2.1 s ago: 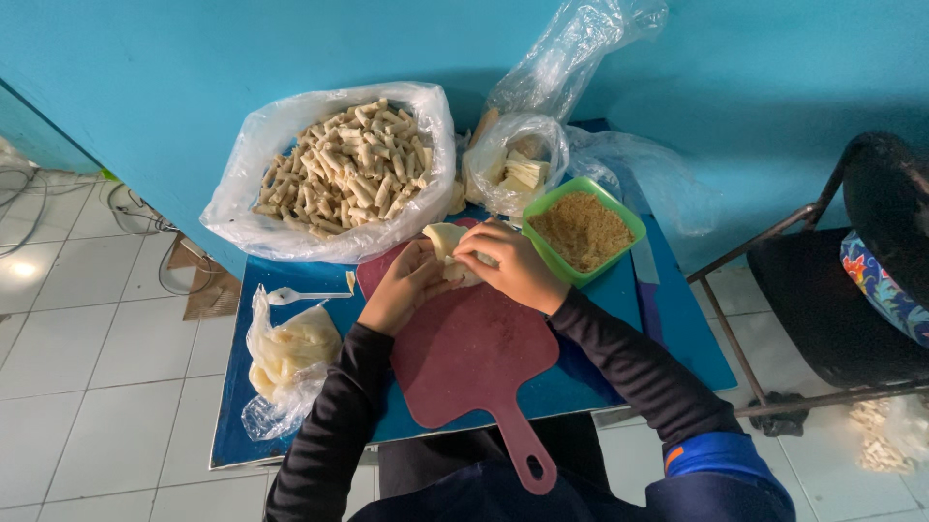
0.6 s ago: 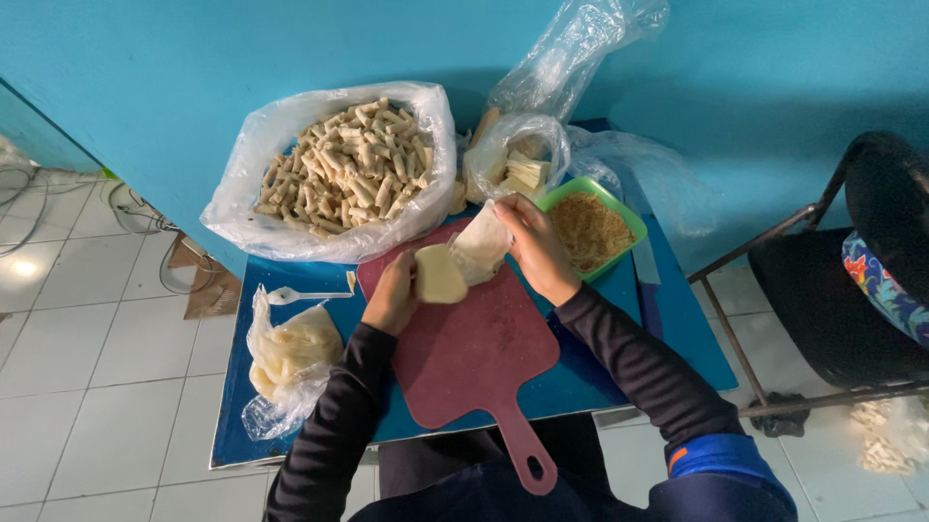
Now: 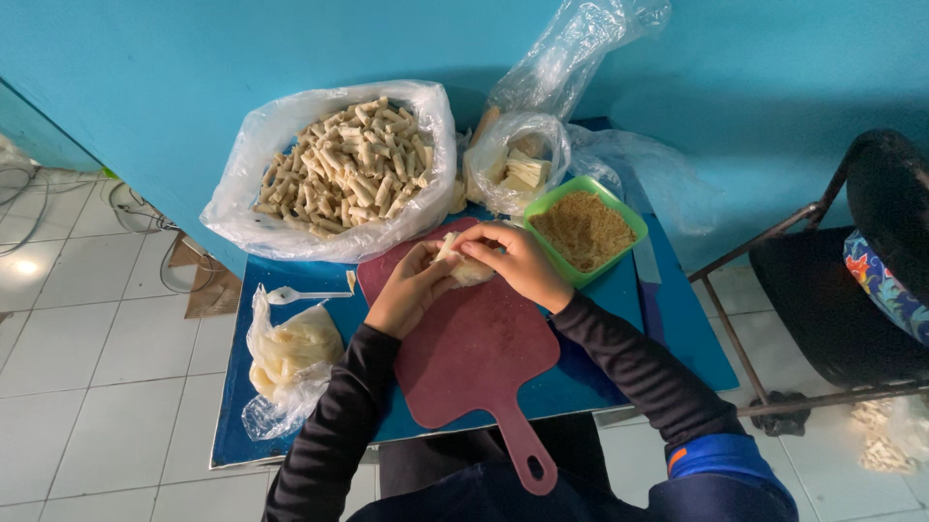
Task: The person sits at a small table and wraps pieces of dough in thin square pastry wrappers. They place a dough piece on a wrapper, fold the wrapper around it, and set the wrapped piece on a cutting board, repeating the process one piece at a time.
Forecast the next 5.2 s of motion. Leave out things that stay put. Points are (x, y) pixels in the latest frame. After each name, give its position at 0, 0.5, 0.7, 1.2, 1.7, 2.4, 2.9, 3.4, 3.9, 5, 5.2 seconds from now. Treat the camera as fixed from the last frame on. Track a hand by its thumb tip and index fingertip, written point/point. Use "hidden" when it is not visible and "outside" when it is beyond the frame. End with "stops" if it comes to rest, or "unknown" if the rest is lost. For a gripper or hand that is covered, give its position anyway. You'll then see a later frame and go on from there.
stack of pale square pastry wrappers: (456, 254) (461, 246) (461, 252) (460, 245) (456, 237) (445, 234) (419, 239) (431, 285) (428, 295) (425, 283) (428, 285)
thin square pastry wrapper: hidden hidden hidden hidden hidden (467, 222) (488, 203) (462, 259) (466, 247) stops
left hand: (446, 258)/(454, 247) (439, 259)/(448, 239) (439, 266)/(449, 244) (455, 271)/(461, 241) (455, 247)/(458, 229) (437, 229)/(438, 213) (382, 210)/(398, 206) (440, 221)/(462, 220) (460, 252)/(472, 237) (446, 231)/(449, 212) (449, 233)/(454, 213)
right hand: (466, 247)/(458, 246) (463, 264)/(461, 237) (462, 272)/(465, 240) (476, 257)/(476, 245) (476, 242)/(476, 233) (484, 205)/(479, 204) (519, 166)/(494, 162) (464, 240)/(457, 236) (472, 229)/(468, 233) (478, 210)/(480, 214) (470, 215)/(474, 212)

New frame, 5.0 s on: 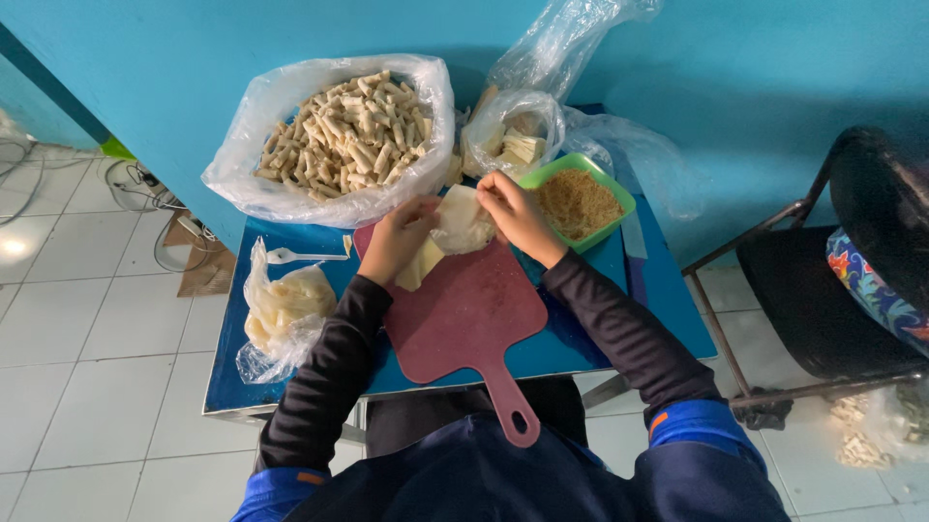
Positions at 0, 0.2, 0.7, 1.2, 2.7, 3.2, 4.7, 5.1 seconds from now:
stack of pale square pastry wrappers: (420, 262) (422, 265) (428, 279) (428, 279) (440, 211) (423, 270) (429, 277) (430, 280)
thin square pastry wrapper: (460, 218) (462, 221) (460, 233) (460, 235) (462, 244) (462, 244) hidden hidden
left hand: (442, 211)/(446, 193) (445, 214)/(450, 195) (447, 239)/(442, 228) (447, 238)/(440, 232) (423, 204)/(435, 199) (445, 217)/(466, 216) (455, 216)/(467, 230) (458, 236)/(464, 229)
right hand: (474, 191)/(476, 196) (466, 197)/(470, 194) (471, 227)/(477, 215) (472, 230)/(480, 215) (471, 205)/(484, 199) (483, 209)/(485, 200) (479, 212)/(472, 206) (482, 198)/(477, 206)

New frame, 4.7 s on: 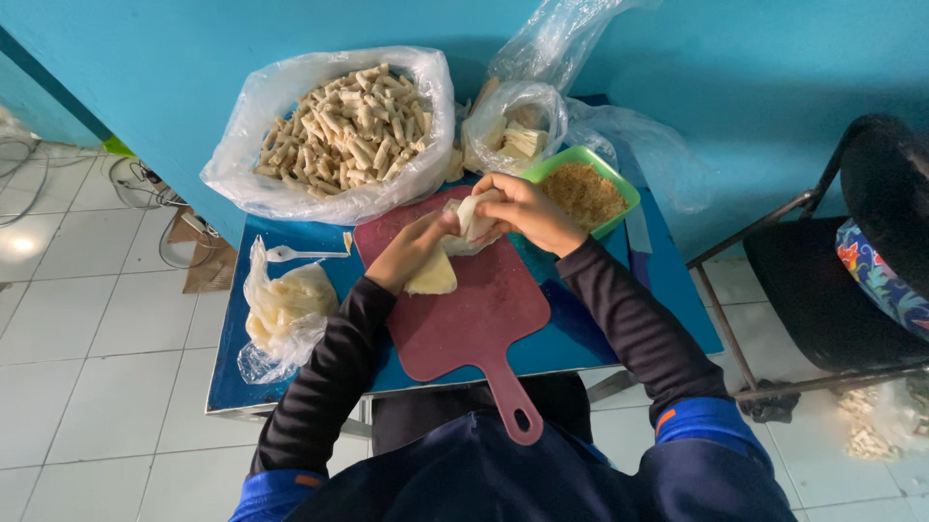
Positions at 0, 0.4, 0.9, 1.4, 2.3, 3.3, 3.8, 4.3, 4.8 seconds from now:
stack of pale square pastry wrappers: (431, 273) (432, 275) (426, 274) (424, 278) (423, 283) (456, 222) (445, 208) (436, 230) (429, 267)
thin square pastry wrapper: (476, 216) (476, 221) (468, 222) (465, 236) (466, 241) (469, 251) (469, 251) (469, 251) hidden
thin square pastry wrapper: hidden hidden hidden hidden hidden hidden hidden (472, 194) (463, 230)
left hand: (457, 211)/(470, 225) (461, 231)/(466, 224) (456, 229)/(461, 208) (448, 240)/(436, 221) (447, 248)/(445, 241) (450, 222)/(464, 207) (438, 212)/(449, 202) (417, 213)/(433, 204) (437, 202)/(463, 225)
right hand: (481, 206)/(474, 200) (484, 192)/(479, 200) (482, 197)/(480, 203) (482, 233)/(488, 224) (482, 239)/(489, 227) (466, 209)/(467, 191) (448, 238)/(452, 226) (500, 163)/(495, 166) (461, 222)/(457, 221)

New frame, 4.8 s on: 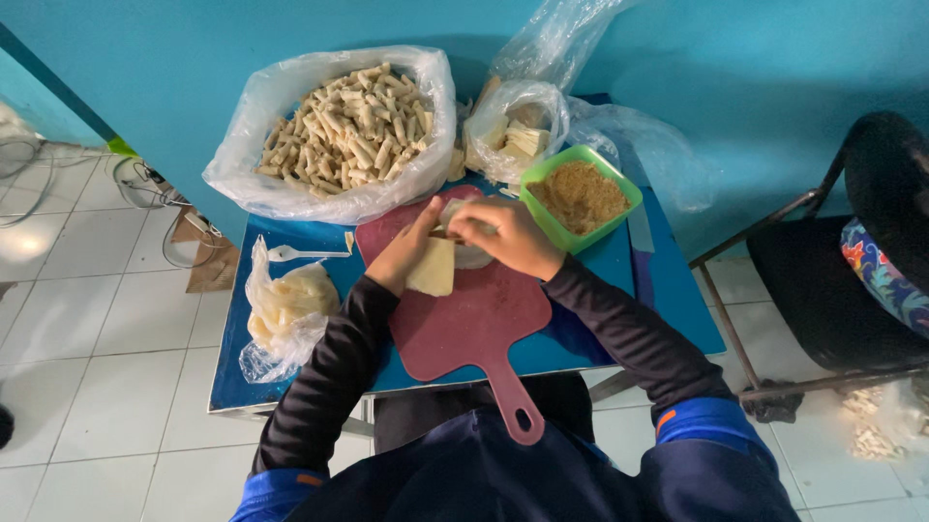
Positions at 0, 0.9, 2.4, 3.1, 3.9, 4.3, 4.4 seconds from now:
stack of pale square pastry wrappers: (431, 267) (424, 287) (442, 245) (447, 211) (450, 212) (427, 231) (417, 237)
thin square pastry wrapper: (464, 229) (472, 247) hidden (471, 254) stops
left hand: (439, 201)/(465, 225) (454, 248)/(446, 229) (441, 211)/(444, 199) (448, 207)/(449, 213) (458, 228)/(461, 208) (417, 202)/(428, 209) (401, 195)/(417, 203)
right hand: (463, 222)/(458, 221) (482, 241)/(489, 237) (449, 252)/(440, 228) (458, 248)/(452, 233) (468, 219)/(468, 216) (513, 163)/(503, 166) (521, 157)/(510, 161)

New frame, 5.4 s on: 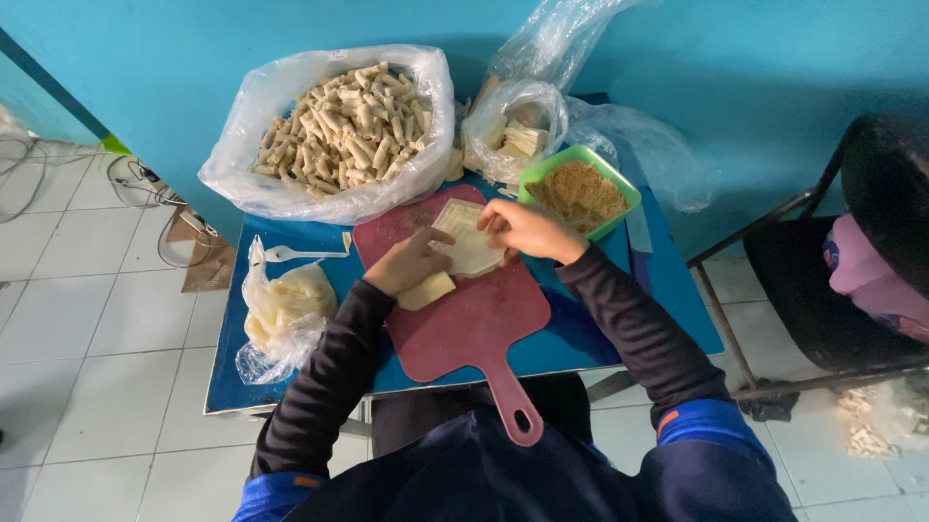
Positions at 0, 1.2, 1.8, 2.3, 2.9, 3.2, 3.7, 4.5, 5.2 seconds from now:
stack of pale square pastry wrappers: (425, 289) (446, 236) (435, 219) (433, 219) (436, 214) (442, 214) (450, 208) (409, 222) (430, 285)
thin square pastry wrapper: hidden hidden hidden hidden hidden hidden hidden (474, 195) (475, 237)
left hand: (456, 260)/(460, 236) (445, 222)/(441, 207) (439, 214)/(438, 223) (434, 214)/(441, 218) (443, 214)/(443, 219) (445, 230)/(449, 214) (447, 226)/(455, 207) (382, 190)/(399, 185) (466, 246)/(477, 226)
right hand: (489, 240)/(482, 227) (454, 243)/(443, 224) (461, 249)/(461, 235) (454, 255)/(456, 234) (463, 229)/(460, 222) (461, 229)/(461, 227) (463, 223)/(463, 221) (509, 167)/(499, 171) (493, 204)/(468, 208)

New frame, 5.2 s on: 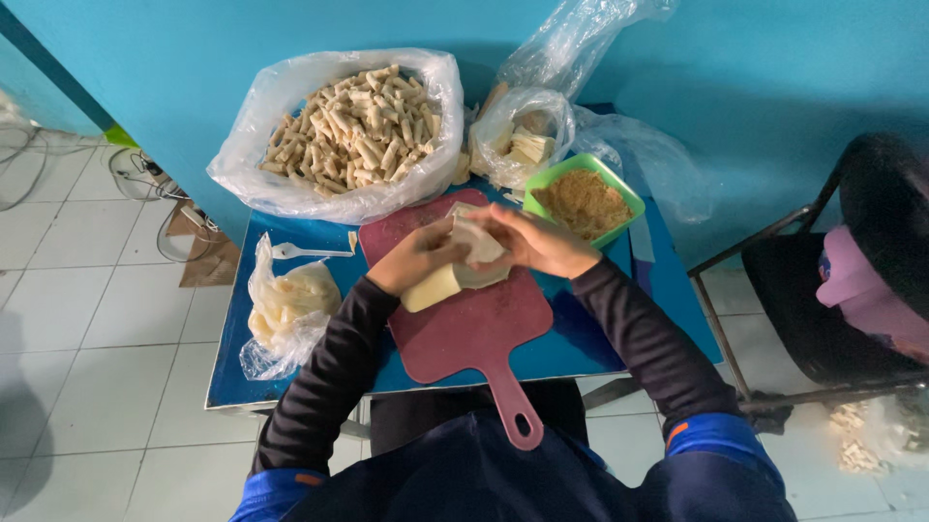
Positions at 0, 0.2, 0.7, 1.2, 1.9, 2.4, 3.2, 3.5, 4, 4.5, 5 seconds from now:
stack of pale square pastry wrappers: (431, 287) (427, 289) (425, 304) (425, 304) (459, 233) (463, 240) (458, 234) (451, 228) (441, 280) (433, 292) (432, 311)
thin square pastry wrapper: (478, 241) (477, 244) (481, 270) (482, 272) (480, 276) (480, 276) (480, 276) (480, 276) hidden hidden hidden
thin square pastry wrapper: hidden hidden hidden hidden hidden hidden hidden (498, 211) (476, 248) (479, 256) (483, 275)
left hand: (468, 249)/(480, 230) (462, 253)/(475, 231) (454, 280)/(464, 264) (456, 277)/(470, 268) (463, 243)/(460, 218) (465, 231)/(467, 247) (472, 242)/(454, 251) (429, 214)/(442, 216) (459, 223)/(473, 243) (467, 258)/(480, 248) (463, 288)/(461, 269)
right hand: (497, 209)/(471, 212) (494, 231)/(488, 232) (497, 260)/(504, 251) (501, 264)/(508, 256) (470, 248)/(469, 236) (480, 236)/(477, 222) (482, 232)/(481, 229) (531, 182)/(517, 185) (485, 236)/(481, 230) (498, 240)/(487, 239) (501, 271)/(504, 255)

